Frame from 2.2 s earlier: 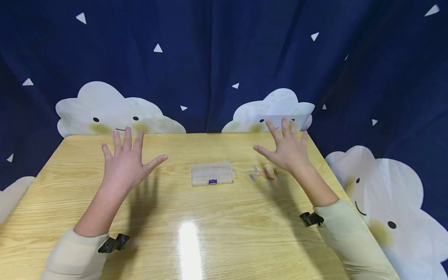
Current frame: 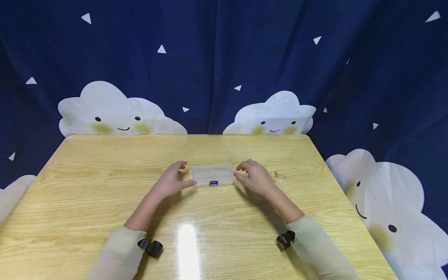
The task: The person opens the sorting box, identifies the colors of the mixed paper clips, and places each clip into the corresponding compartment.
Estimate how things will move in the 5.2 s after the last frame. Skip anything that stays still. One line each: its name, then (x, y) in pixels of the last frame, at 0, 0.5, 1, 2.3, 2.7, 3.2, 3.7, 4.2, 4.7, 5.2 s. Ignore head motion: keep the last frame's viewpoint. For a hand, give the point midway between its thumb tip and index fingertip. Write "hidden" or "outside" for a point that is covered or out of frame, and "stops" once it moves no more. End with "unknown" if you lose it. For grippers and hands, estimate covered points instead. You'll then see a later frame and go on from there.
right hand: (237, 172) (230, 178) (225, 180) (216, 184) (215, 182) (216, 185) (225, 179) (229, 177) (230, 172) (231, 162)

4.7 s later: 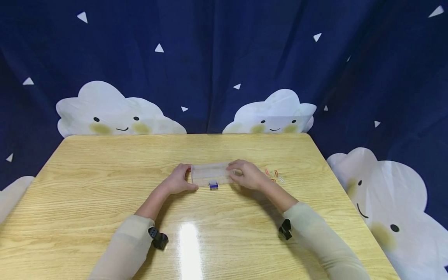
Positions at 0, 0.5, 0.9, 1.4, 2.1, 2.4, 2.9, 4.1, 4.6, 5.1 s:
right hand: (230, 172) (230, 162) (230, 154) (229, 148) (228, 145) (228, 144) (228, 145) (246, 148) (259, 154) (268, 162)

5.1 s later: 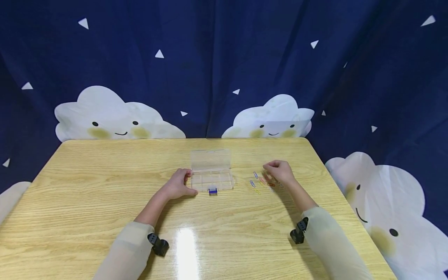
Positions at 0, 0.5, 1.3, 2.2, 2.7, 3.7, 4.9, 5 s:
red paper clip: hidden hidden (275, 178) (274, 174) (271, 173) (258, 175) (243, 177) (241, 177)
right hand: (267, 166) (275, 172) (279, 180) (279, 176) (276, 175) (262, 177) (247, 179) (246, 179)

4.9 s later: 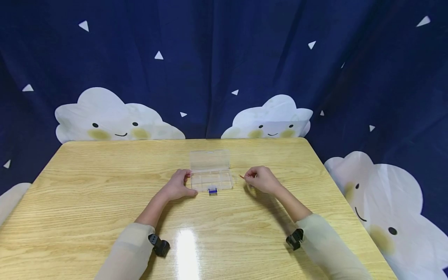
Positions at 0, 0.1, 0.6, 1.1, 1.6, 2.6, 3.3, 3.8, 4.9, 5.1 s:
red paper clip: (242, 177) (240, 177) (234, 177) (226, 177) (217, 179) (198, 185) (196, 185) (196, 187) hidden hidden
right hand: (247, 178) (246, 179) (239, 179) (231, 179) (222, 181) (205, 186) (202, 186) (202, 187) (215, 183) (219, 182)

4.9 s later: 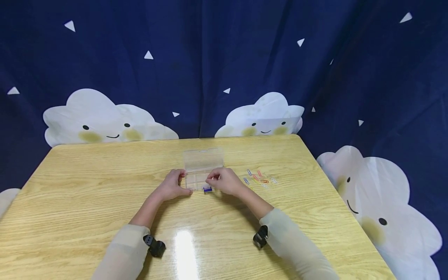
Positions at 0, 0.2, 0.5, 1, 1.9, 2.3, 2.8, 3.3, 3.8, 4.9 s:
red paper clip: (265, 181) (265, 181) (265, 181) (265, 181) (265, 181) (265, 181) (265, 182) (262, 181) (260, 181) (253, 179)
right hand: (209, 181) (214, 181) (222, 180) (235, 182) (260, 183) (269, 182) (270, 182) (267, 183) (266, 182) (258, 181)

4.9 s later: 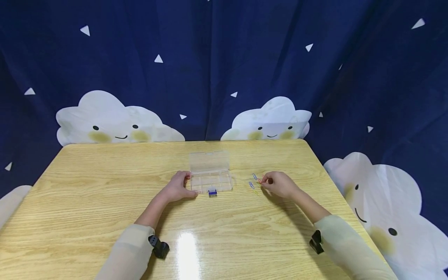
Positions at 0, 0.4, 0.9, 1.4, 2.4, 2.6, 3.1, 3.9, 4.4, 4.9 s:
red paper clip: (258, 183) (253, 184) (247, 183) (238, 183) (226, 182) (223, 182) (217, 182) (204, 184) (199, 185) (194, 186)
right hand: (263, 185) (258, 186) (251, 185) (242, 185) (231, 183) (228, 183) (222, 183) (210, 184) (205, 186) (200, 187)

